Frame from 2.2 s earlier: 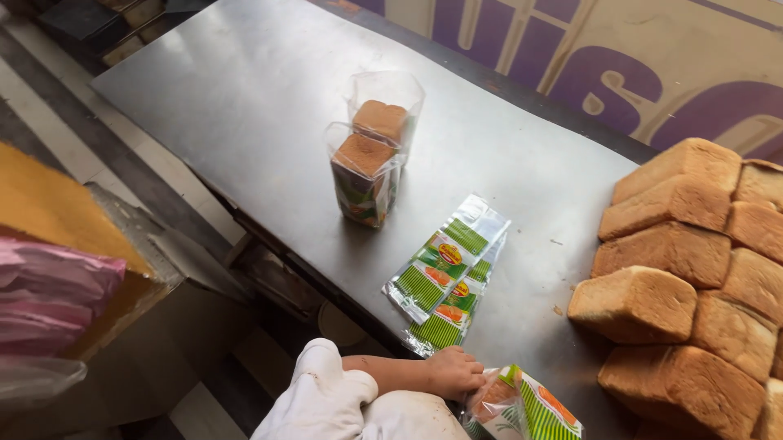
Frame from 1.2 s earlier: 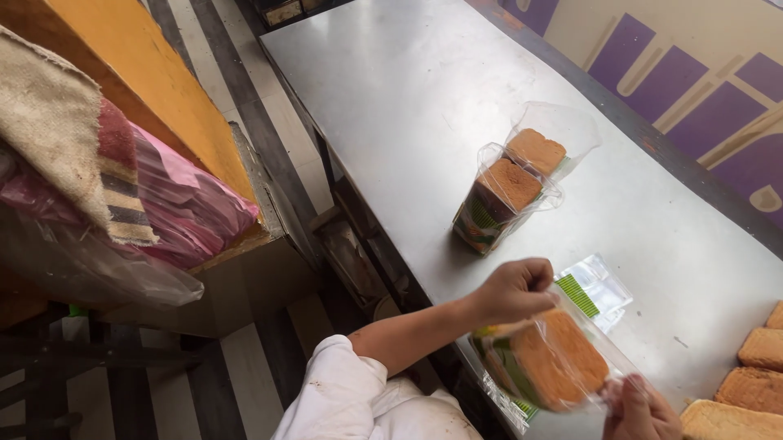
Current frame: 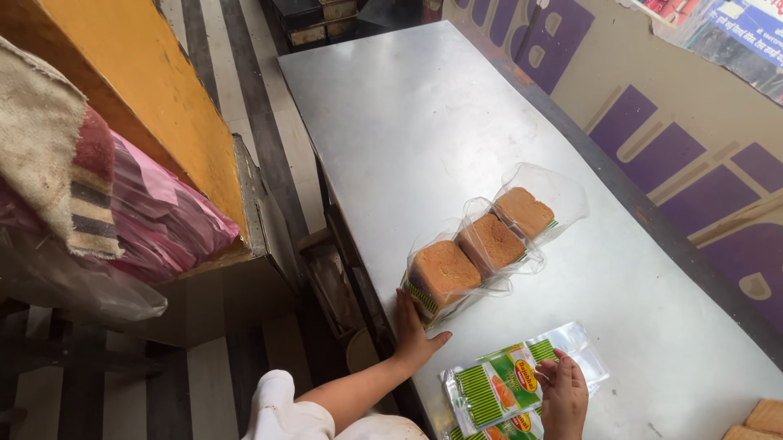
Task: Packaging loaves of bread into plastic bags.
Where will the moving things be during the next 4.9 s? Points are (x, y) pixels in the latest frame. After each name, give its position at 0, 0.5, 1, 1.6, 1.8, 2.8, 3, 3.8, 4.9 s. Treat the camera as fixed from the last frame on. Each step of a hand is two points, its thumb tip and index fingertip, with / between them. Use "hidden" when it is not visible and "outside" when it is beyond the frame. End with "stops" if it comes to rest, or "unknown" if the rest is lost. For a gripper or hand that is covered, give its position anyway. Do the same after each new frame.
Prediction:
bagged bread loaf: (524, 214) (530, 212) (513, 159) (482, 75) (483, 64) (500, 67) stops
bagged bread loaf: (492, 244) (501, 244) (483, 183) (454, 91) (454, 82) (471, 73) stops
bagged bread loaf: (440, 277) (455, 283) (443, 214) (416, 106) (418, 92) (428, 84) (438, 78) stops
right hand: (566, 356)/(553, 348) (543, 280)/(550, 267) (478, 217)/(488, 207) (476, 120)/(487, 114) (478, 101)/(484, 96) unknown

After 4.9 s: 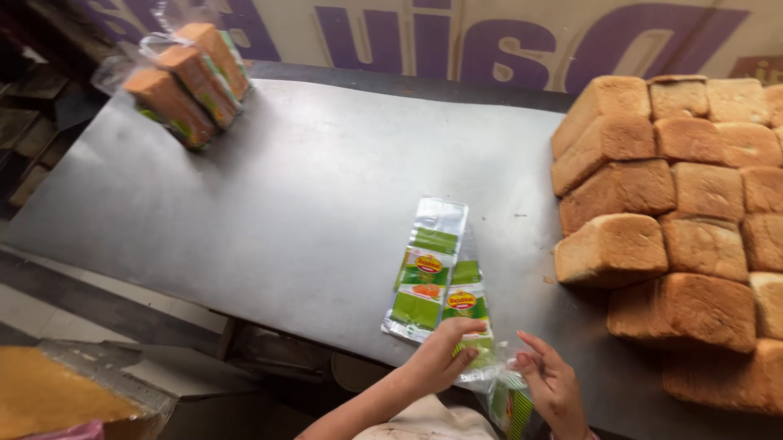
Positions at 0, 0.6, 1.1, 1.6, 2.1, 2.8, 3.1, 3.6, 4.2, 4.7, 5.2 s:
green printed plastic bag: (508, 397) (553, 403) (588, 407) (581, 382) (563, 377) (563, 384) (540, 387) (575, 405) (623, 399) (682, 408) (604, 420)
bread loaf: (685, 312) (685, 312) (685, 312) (685, 312) (663, 291) (655, 293) (606, 307) (594, 306) stops
left hand: (477, 349)/(477, 331) (477, 385)/(468, 384) (573, 368)/(573, 378) (582, 325)/(575, 319) (593, 328)/(584, 278) (591, 334)/(585, 282) (558, 349)/(550, 295) (545, 361)/(534, 348) (568, 346)/(572, 350) (611, 404)/(638, 344) (549, 355)/(542, 370)

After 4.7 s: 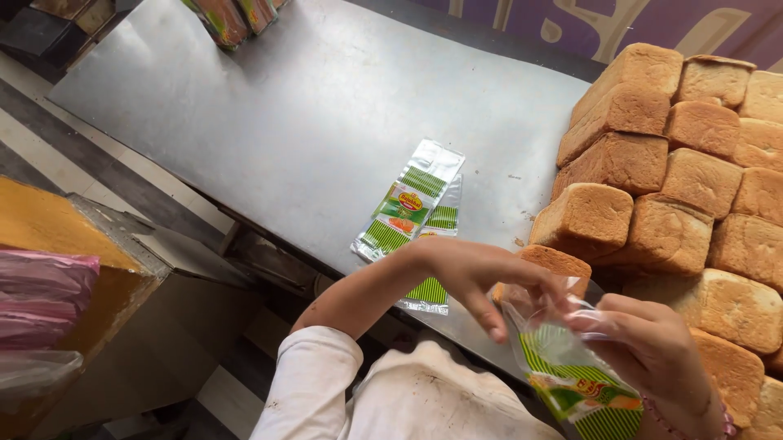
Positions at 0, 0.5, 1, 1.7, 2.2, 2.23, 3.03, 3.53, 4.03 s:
green printed plastic bag: (575, 373) (523, 382) (540, 346) (552, 281) (543, 292) (541, 289) (505, 344) (492, 308) (517, 296)
bread loaf: (551, 269) (551, 269) (551, 269) (551, 269) (535, 292) (535, 292) (500, 345) (489, 318) (512, 306)
left hand: (503, 347)/(554, 304) (493, 311)/(484, 324) (517, 241)/(511, 248) (520, 240)/(519, 245) (495, 267)/(496, 258) (495, 267)/(496, 260) (452, 331)/(460, 315) (442, 348)/(440, 345) (475, 319)/(464, 315)
right hand: (583, 343)/(576, 320) (575, 343)/(567, 353) (578, 271)/(574, 274) (577, 272)/(561, 262) (549, 300)/(556, 289) (545, 303)/(553, 292) unknown

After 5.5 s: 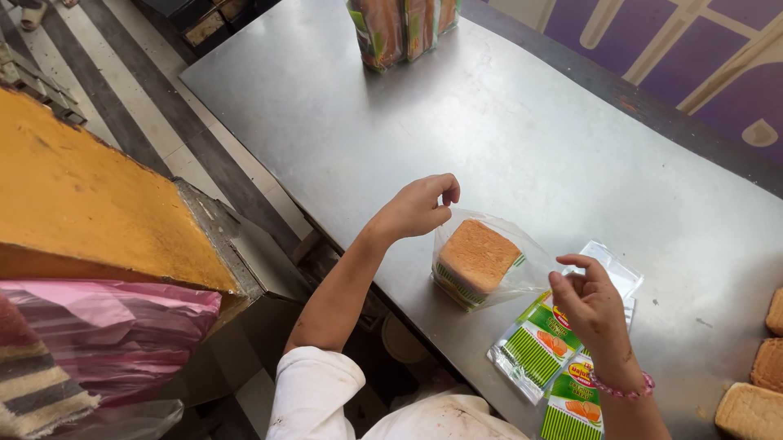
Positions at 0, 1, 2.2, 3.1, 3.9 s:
green printed plastic bag: (579, 391) (588, 389) outside outside outside
left hand: (441, 211)/(448, 203) (544, 422)/(561, 410) outside outside outside
right hand: (554, 279)/(558, 267) (568, 414)/(589, 390) outside outside outside

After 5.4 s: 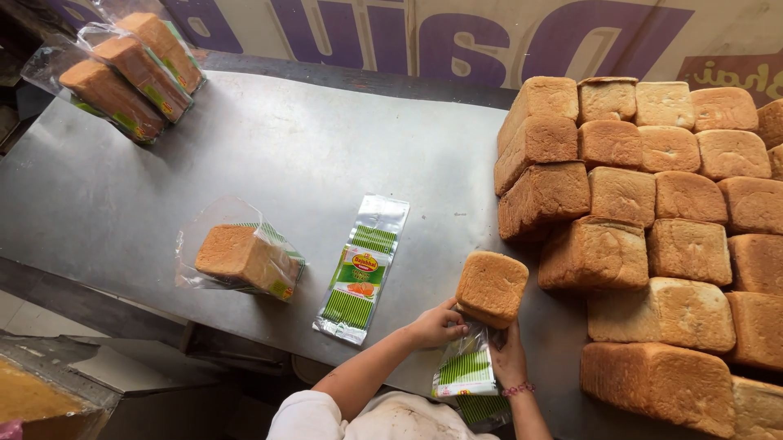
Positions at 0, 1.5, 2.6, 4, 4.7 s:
green printed plastic bag: (467, 370) (479, 382) (502, 314) (445, 360) (437, 343)
bread loaf: (492, 288) (497, 311) (497, 311) (452, 370) (419, 358)
left hand: (467, 331)/(462, 329) (453, 310)/(458, 325) (464, 281)/(460, 282) (427, 392)/(432, 383) (402, 315)/(388, 327)
right hand: (486, 335)/(505, 310) (549, 349)/(533, 346) (543, 299)/(526, 292) (488, 421)/(497, 414) (502, 328)/(497, 347)

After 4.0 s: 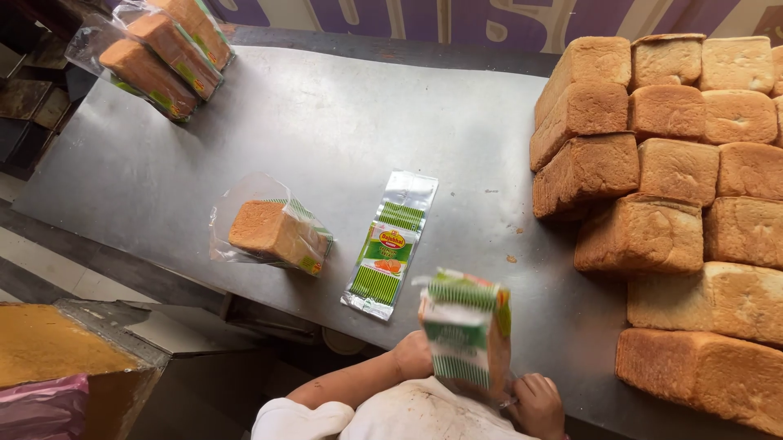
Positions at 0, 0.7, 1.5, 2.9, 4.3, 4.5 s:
green printed plastic bag: (465, 332) (456, 315) (264, 268) (255, 208) stops
bread loaf: (471, 342) (436, 328) (243, 272) (263, 211) stops
green printed plastic bag: hidden hidden hidden (382, 235) (456, 300) (458, 302)
left hand: (445, 363)/(451, 355) (422, 285)/(408, 296) (222, 288)/(197, 277) (331, 286)/(294, 262) (434, 307)/(426, 289) (439, 304)/(436, 274)
right hand: (506, 394)/(516, 389) (525, 304)/(520, 323) (319, 253)/(315, 271) (409, 249)/(402, 231) (475, 312)/(467, 301) (480, 311)/(468, 296)

